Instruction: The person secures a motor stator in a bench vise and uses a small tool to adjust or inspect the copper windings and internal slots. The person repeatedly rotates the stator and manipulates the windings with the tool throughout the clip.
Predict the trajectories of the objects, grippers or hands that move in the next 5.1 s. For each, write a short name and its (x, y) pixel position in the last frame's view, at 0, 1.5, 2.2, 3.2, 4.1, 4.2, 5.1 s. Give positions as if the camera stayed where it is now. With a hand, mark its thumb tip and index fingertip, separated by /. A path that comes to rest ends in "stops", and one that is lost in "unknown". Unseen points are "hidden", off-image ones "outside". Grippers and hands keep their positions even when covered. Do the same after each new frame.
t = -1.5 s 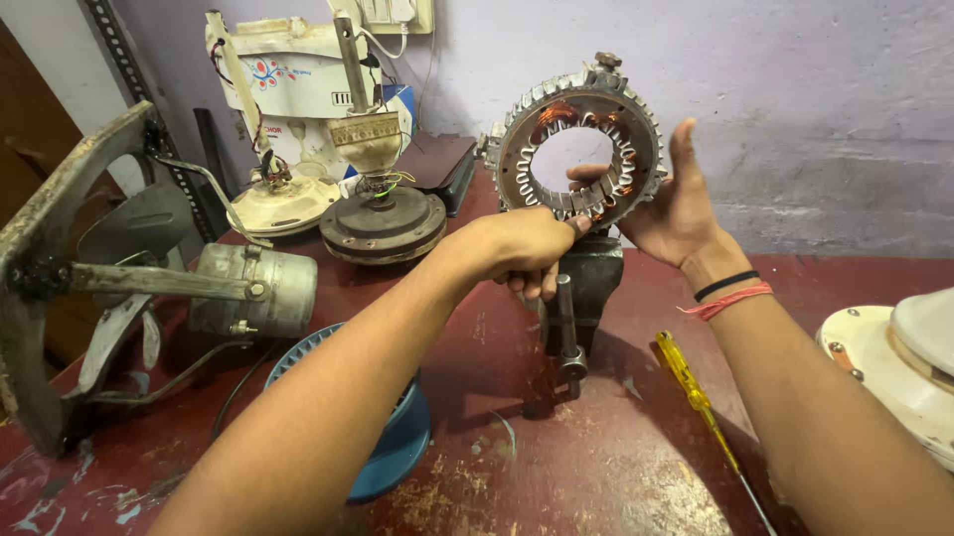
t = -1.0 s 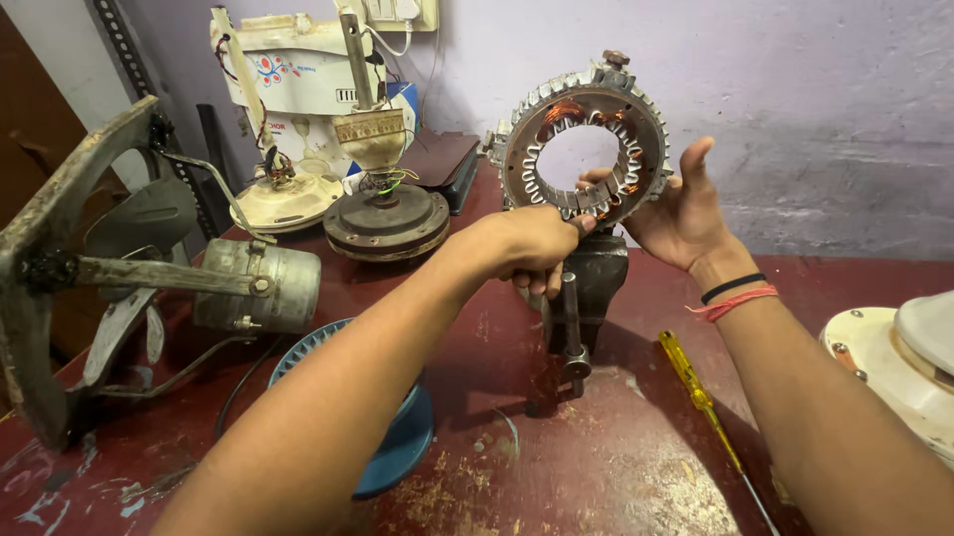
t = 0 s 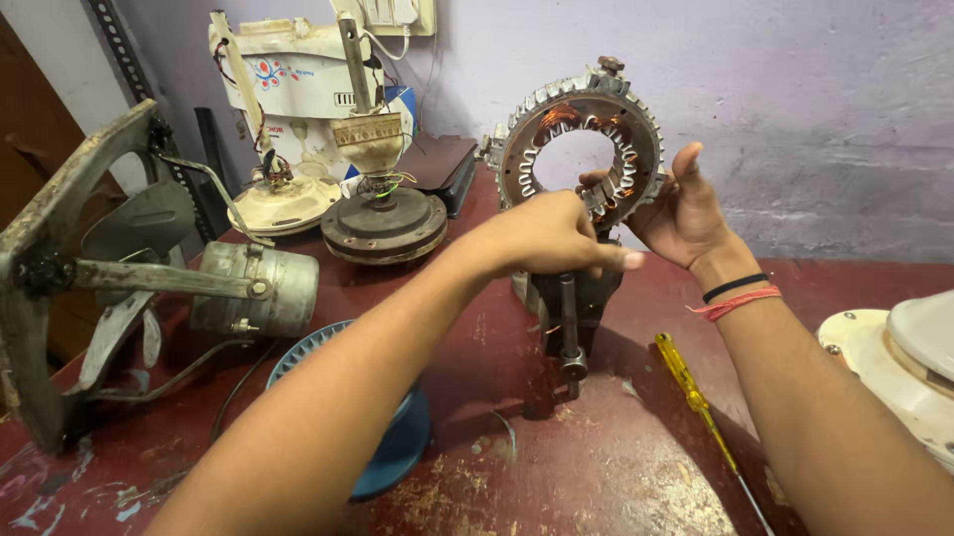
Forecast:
thin copper wire: (626, 265) (625, 395) (572, 202) (616, 248) (583, 245) (563, 221) (567, 209)
left hand: (637, 267)/(582, 276) (625, 404)/(606, 423) (567, 215)/(559, 198) (630, 263)/(596, 270) (599, 265)/(570, 273) (585, 235)/(549, 223) (555, 239)/(577, 195)
right hand: (700, 145)/(601, 169) (701, 152)/(607, 164) (633, 182)/(609, 172) (589, 190)/(592, 168) (588, 215)/(586, 185) (588, 216)/(584, 189) (588, 220)/(590, 181)

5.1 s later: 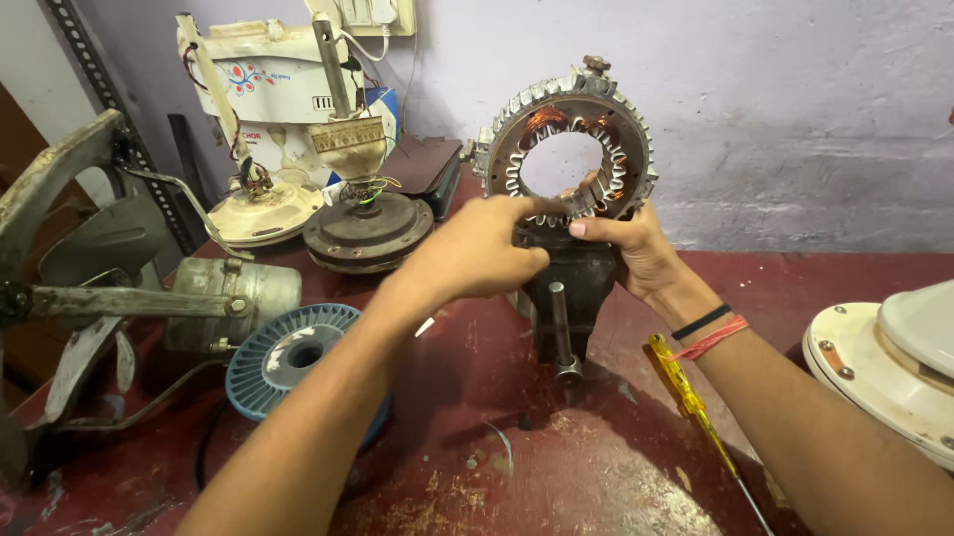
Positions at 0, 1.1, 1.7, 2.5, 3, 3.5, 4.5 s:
thin copper wire: (555, 220) (564, 207) (589, 256) (592, 223) (580, 203) (579, 204) (579, 223)
left hand: (544, 251)/(564, 204) (564, 254)/(578, 196) (624, 273)/(577, 256) (588, 222)/(567, 248) (576, 210)/(584, 169) (571, 208)/(584, 186) (560, 233)/(571, 233)
right hand: (576, 229)/(577, 189) (569, 222)/(577, 166) (576, 222)/(571, 205) (617, 188)/(581, 180) (607, 200)/(578, 190) (591, 217)/(578, 194) (589, 219)/(583, 184)

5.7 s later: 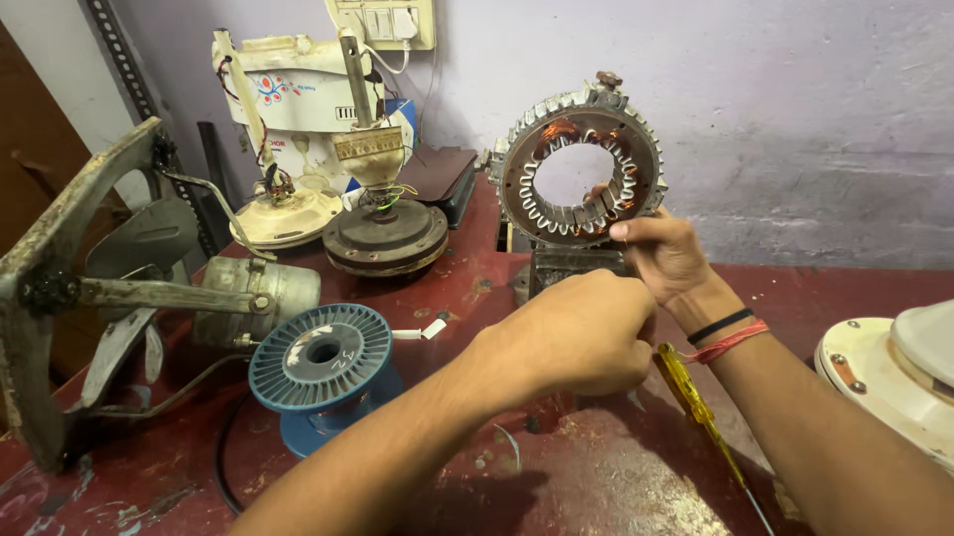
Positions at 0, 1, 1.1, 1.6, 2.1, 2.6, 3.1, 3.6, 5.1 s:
thin copper wire: (650, 331) (652, 350) (652, 350) (646, 362) (503, 187) (582, 224) (580, 233) (576, 231) (582, 238)
left hand: (626, 351)/(630, 352) (623, 379)/(631, 380) (619, 381)/(625, 385) (610, 393)/(617, 402) (532, 210)/(478, 173) (580, 223)/(521, 173) (580, 231)/(527, 178) (574, 230)/(528, 180) (499, 171)/(561, 183)
right hand: (619, 228)/(595, 194) (587, 224)/(581, 193) (588, 227)/(582, 193) (586, 231)/(582, 195) (587, 238)/(590, 197) (588, 239)/(591, 193) (640, 204)/(596, 178) (716, 123)/(602, 167) (581, 247)/(590, 233)

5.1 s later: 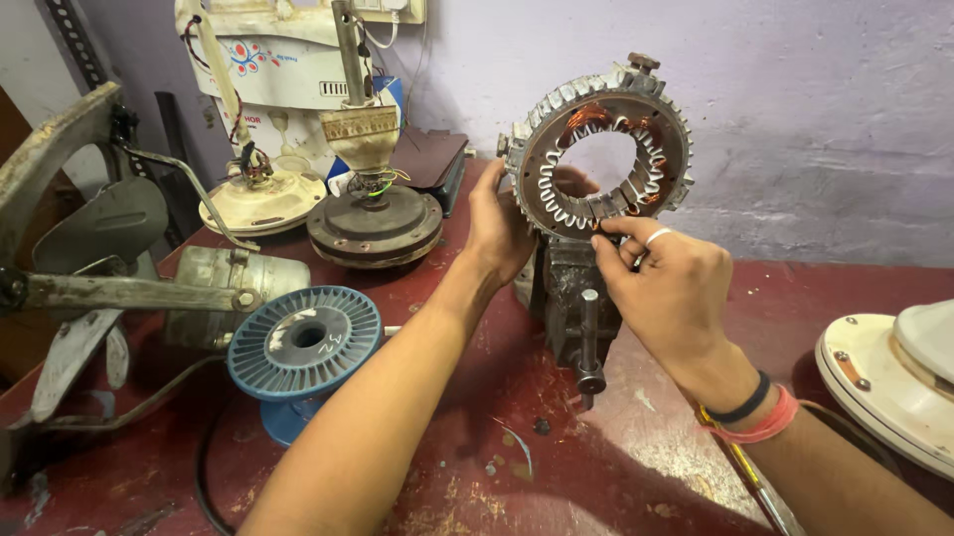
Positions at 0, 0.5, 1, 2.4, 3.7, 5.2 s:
thin copper wire: (599, 229) (600, 223) (588, 206) (584, 205) (606, 221) (619, 220)
left hand: (505, 158)/(570, 172) (494, 168)/(490, 156) (556, 243)/(586, 195) (559, 264)/(566, 212) (555, 285)/(601, 215) (566, 299)/(606, 223)
right hand: (597, 239)/(607, 225) (671, 117)/(650, 124) (679, 109)/(597, 190) (703, 123)/(599, 177) (699, 129)/(610, 152) (623, 215)/(617, 158)

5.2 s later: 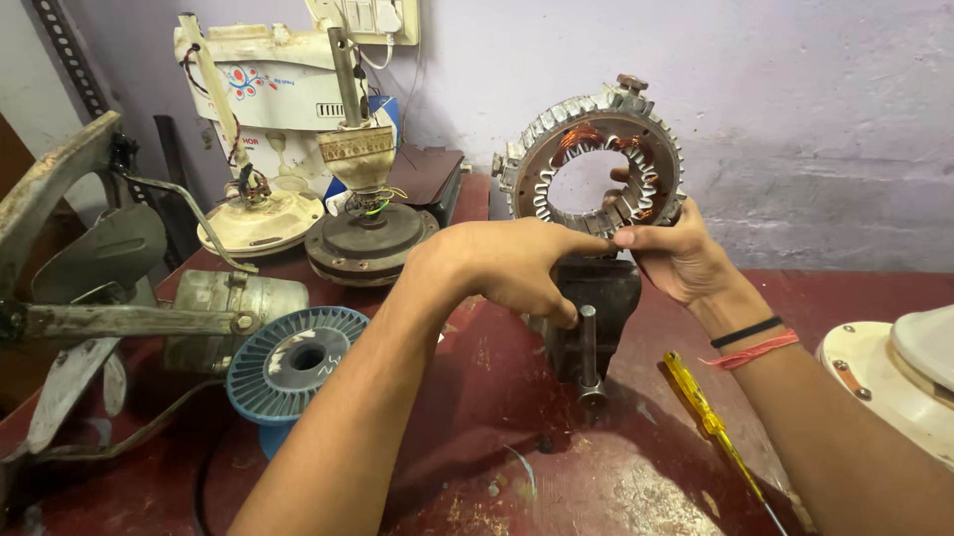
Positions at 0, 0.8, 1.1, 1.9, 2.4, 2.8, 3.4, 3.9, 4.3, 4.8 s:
thin copper wire: (617, 243) (601, 228) (594, 228) (592, 238) (590, 243) (591, 247) (613, 232) stops
left hand: (566, 324)/(604, 246) (560, 286)/(550, 252) (567, 282)/(562, 257) (602, 245)/(573, 248) (587, 263)/(577, 261) (581, 267)/(574, 252) (630, 254)/(614, 186) (632, 250)/(606, 191) (631, 244)/(620, 185) (622, 254)/(596, 226)
right hand: (621, 237)/(613, 180) (621, 238)/(610, 171) (611, 236)/(610, 172) (604, 245)/(604, 187) (600, 247)/(604, 196) (595, 253)/(607, 220) (614, 243)/(602, 195) (615, 241)/(602, 204) (621, 232)/(607, 196) (619, 227)/(617, 191)

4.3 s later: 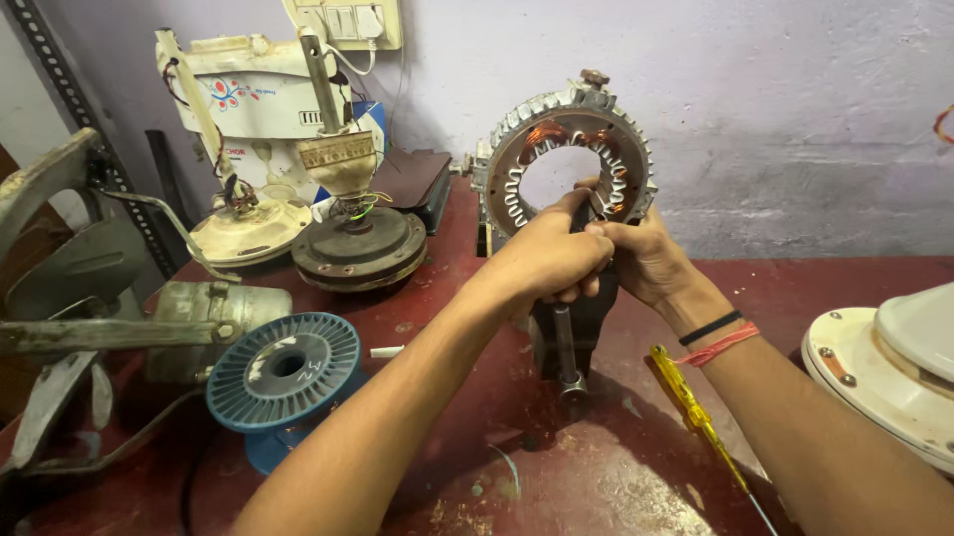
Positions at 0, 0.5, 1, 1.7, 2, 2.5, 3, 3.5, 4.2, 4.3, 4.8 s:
thin copper wire: (590, 223) (586, 224) (583, 231) (576, 240) (575, 241) (576, 243) (579, 237) (584, 238) (585, 238) (582, 238) (575, 240)
left hand: (603, 239)/(594, 181) (594, 249)/(571, 223) (556, 305)/(557, 240) (533, 283)/(563, 253) (525, 276)/(566, 254) (522, 273)/(564, 252) (531, 291)/(568, 252) (532, 298)/(571, 246) (528, 307)/(567, 242) (526, 311)/(569, 241) (523, 321)/(568, 247)
right hand: (597, 227)/(583, 192) (593, 223)/(592, 186) (594, 228)/(588, 194) (587, 235)/(577, 193) (582, 236)/(575, 194) (579, 243)/(577, 202) (587, 233)/(579, 194) (595, 233)/(580, 188) (592, 229)/(580, 190) (590, 230)/(578, 190) (581, 233)/(578, 193)

